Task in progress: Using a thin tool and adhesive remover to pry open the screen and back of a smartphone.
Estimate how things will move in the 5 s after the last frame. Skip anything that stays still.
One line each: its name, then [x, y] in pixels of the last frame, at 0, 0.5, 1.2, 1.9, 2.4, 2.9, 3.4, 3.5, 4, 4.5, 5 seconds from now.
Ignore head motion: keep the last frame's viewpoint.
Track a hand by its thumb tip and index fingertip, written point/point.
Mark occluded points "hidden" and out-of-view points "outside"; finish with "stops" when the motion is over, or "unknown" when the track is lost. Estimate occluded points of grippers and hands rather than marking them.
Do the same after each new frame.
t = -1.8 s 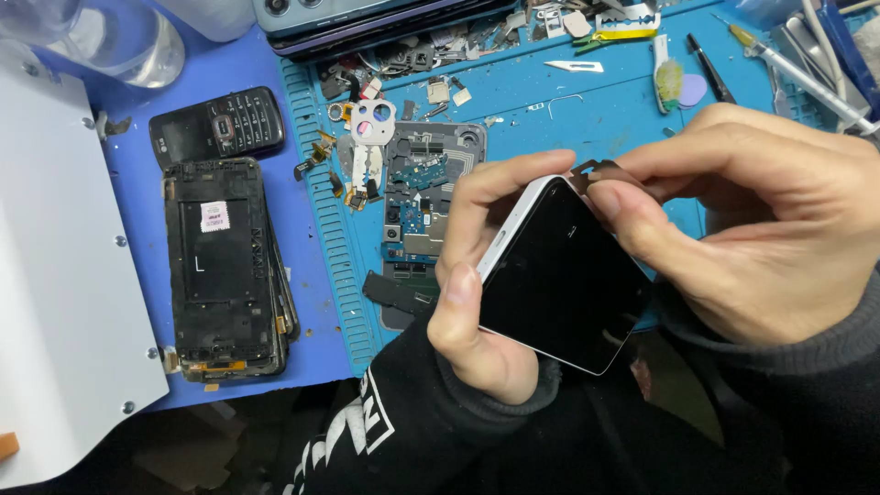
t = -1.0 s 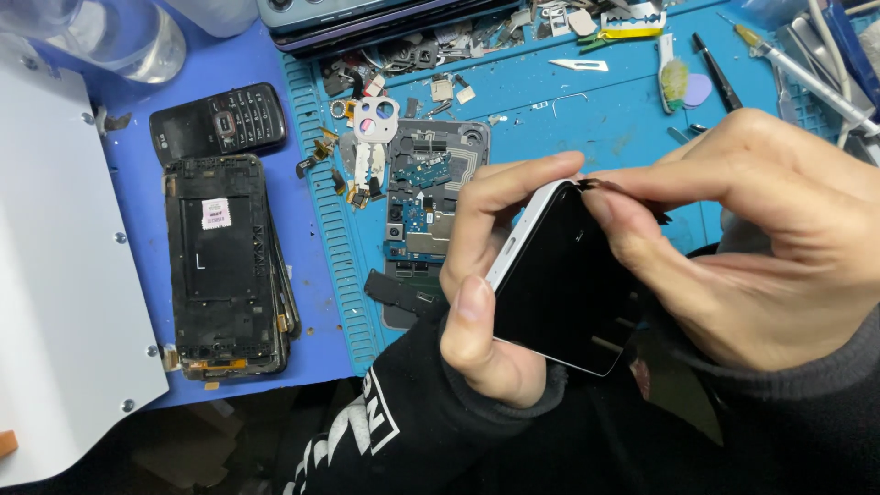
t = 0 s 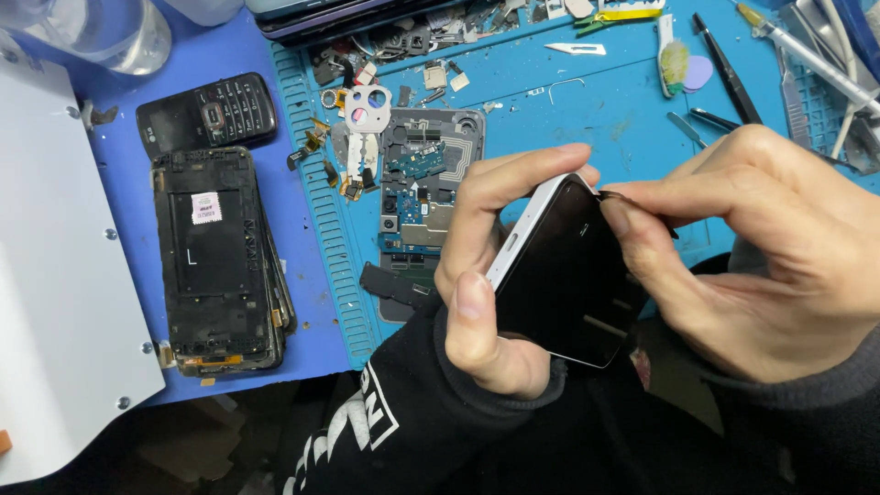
white-framed smartphone: [564, 272] [570, 273] [579, 266] [596, 265] [594, 265] [588, 253] [587, 253] [585, 255] [584, 260] [569, 254] [571, 254]
dark razor blade: [626, 203] [642, 221] [663, 235] [687, 254] [688, 270] [703, 271] [697, 269] [694, 270] [686, 264] [686, 265] [681, 255]
left hand: [467, 277]/[562, 170] [477, 277]/[564, 168] [478, 262]/[558, 167] [488, 262]/[561, 176] [485, 257]/[550, 178] [477, 228]/[541, 154] [475, 220]/[534, 143] [473, 221]/[532, 144] [469, 224]/[534, 152] [452, 217]/[514, 145] [450, 218]/[513, 146]
right hand: [630, 202]/[633, 177] [636, 222]/[643, 203] [650, 240]/[658, 217] [664, 269]/[672, 241] [672, 286]/[680, 263] [677, 282]/[682, 260] [668, 278]/[689, 273] [664, 277]/[690, 274] [656, 268]/[677, 263] [654, 266]/[673, 263] [649, 251]/[669, 251]

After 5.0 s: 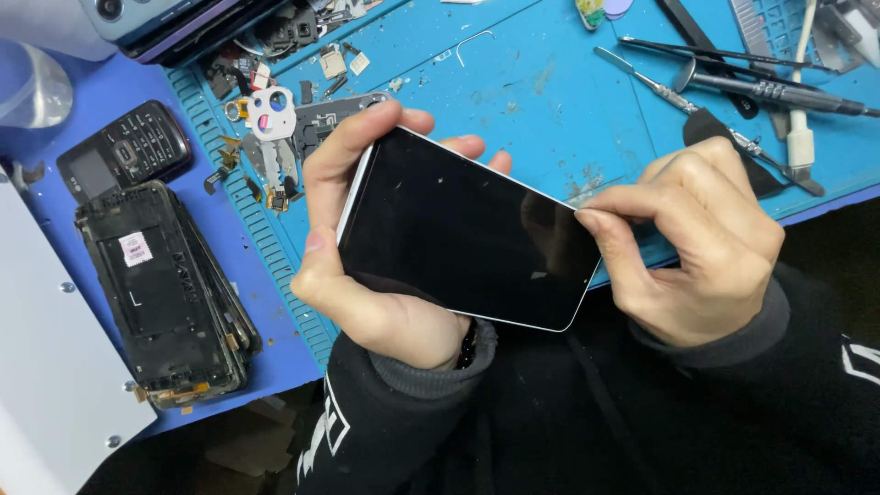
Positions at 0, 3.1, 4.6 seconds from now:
white-framed smartphone: [466, 232] [465, 246] [505, 245]
dark razor blade: [586, 210] [640, 190] [640, 190]
clear spray bottle: [30, 85] [30, 85] outside
left hand: [308, 225]/[383, 128] [333, 163]/[375, 88] [409, 170]/[386, 106]
right hand: [587, 205]/[601, 202] outside outside

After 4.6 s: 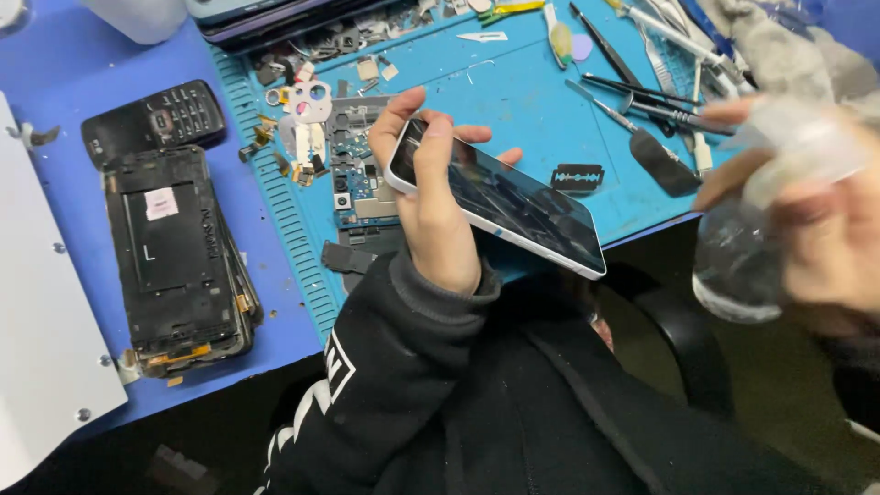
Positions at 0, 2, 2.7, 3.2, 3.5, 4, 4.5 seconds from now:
white-framed smartphone: [498, 197] [519, 198] [525, 191] [525, 200] [507, 198] [504, 188] [509, 194]
dark razor blade: [577, 176] [577, 176] [577, 176] [577, 176] [578, 201] [571, 201] [574, 208]
clear spray bottle: [759, 227] outside [24, 70] stops
left hand: [438, 127]/[417, 91] [475, 111]/[443, 97] [472, 104]/[443, 76] [441, 119]/[458, 71] [384, 131]/[456, 92] [365, 161]/[468, 95] [406, 160]/[474, 115]
right hand: [766, 195]/[719, 136] outside outside [655, 182]/[661, 139] [601, 215]/[602, 186] [586, 208]/[592, 189] [586, 210]/[594, 194]

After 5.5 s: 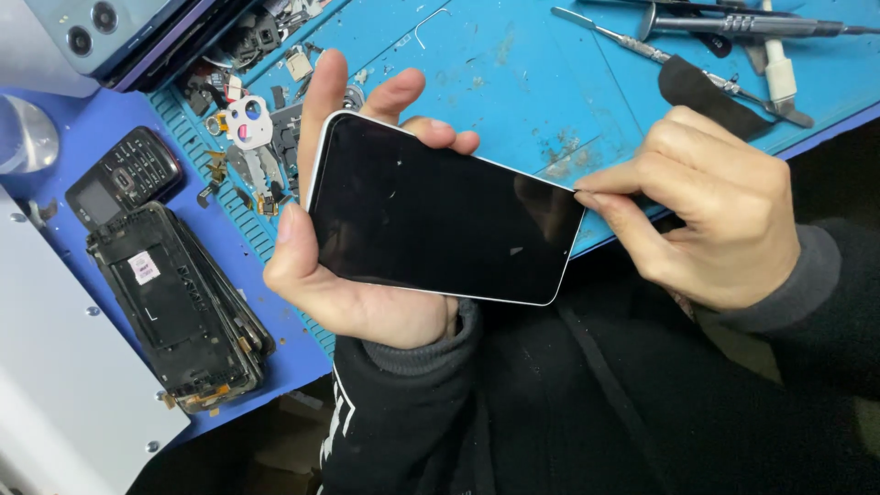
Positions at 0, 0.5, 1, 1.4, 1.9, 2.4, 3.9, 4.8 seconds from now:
white-framed smartphone: [440, 214] [436, 220] [434, 233] [388, 243] [379, 229] [372, 237] [369, 249] [388, 243]
dark razor blade: [583, 191] [583, 196] [614, 168] [416, 104] [460, 84] [456, 82] [453, 114] [492, 148]
left hand: [279, 213]/[342, 89] [277, 219]/[351, 121] [290, 236]/[383, 115] [224, 253]/[373, 130] [234, 235]/[364, 125] [237, 234]/[371, 114] [236, 250]/[387, 140] [245, 230]/[392, 130]
right hand: [594, 200]/[596, 185] [593, 204]/[603, 191] [621, 189]/[615, 163] [397, 109]/[409, 87] [439, 82]/[469, 74] [439, 87]/[462, 73] [437, 136]/[445, 130] [479, 161]/[467, 145]

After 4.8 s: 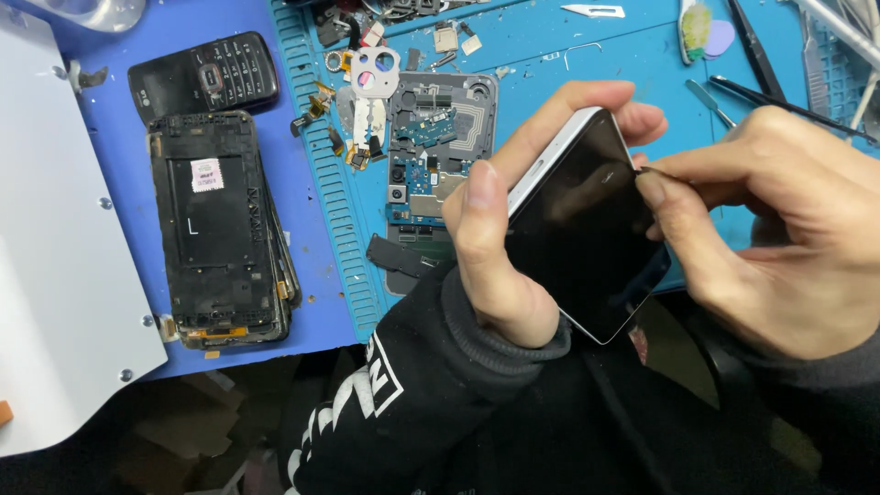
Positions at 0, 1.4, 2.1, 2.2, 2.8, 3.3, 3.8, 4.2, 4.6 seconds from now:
white-framed smartphone: [587, 227] [580, 224] [584, 224] [585, 226] [567, 220] [581, 218] [574, 208] stops
dark razor blade: [657, 173] [659, 228] [670, 248] [673, 255] [681, 267] [670, 146] [642, 97] [636, 102] [631, 103]
left hand: [467, 171]/[602, 128] [433, 177]/[580, 136] [439, 177]/[581, 136] [435, 184]/[579, 138] [424, 166]/[555, 114] [438, 162]/[588, 88] [475, 178]/[600, 115] [473, 176]/[595, 116] [477, 177]/[592, 115]
right hand: [653, 181]/[660, 164] [669, 234]/[675, 220] [682, 260]/[684, 245] [678, 262]/[684, 249] [682, 275]/[694, 270] [677, 151]/[689, 146] [649, 104]/[660, 111] [638, 112]/[655, 115] [639, 124]/[652, 121]

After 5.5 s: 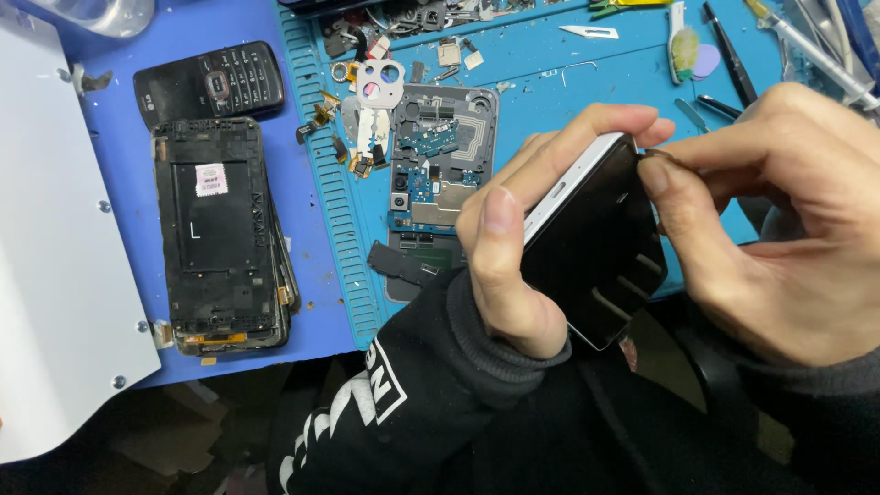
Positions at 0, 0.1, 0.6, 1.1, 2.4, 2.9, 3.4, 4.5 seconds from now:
white-framed smartphone: [595, 241] [593, 239] [602, 239] [600, 237] [595, 228] [593, 223] [578, 222] [599, 212]
dark razor blade: [656, 155] [655, 161] [675, 185] [677, 210] [683, 248] [685, 254] [691, 247] [691, 247]
left hand: [495, 187]/[626, 138] [491, 186]/[622, 138] [498, 178]/[628, 136] [485, 177]/[623, 136] [459, 180]/[603, 142] [454, 166]/[598, 129] [438, 134]/[569, 111] [478, 100]/[548, 59]
right hand: [658, 171]/[667, 154] [654, 177]/[663, 161] [666, 194]/[674, 181] [673, 218]/[674, 204] [684, 255]/[687, 240] [684, 262]/[687, 247] [686, 277]/[699, 209] outside

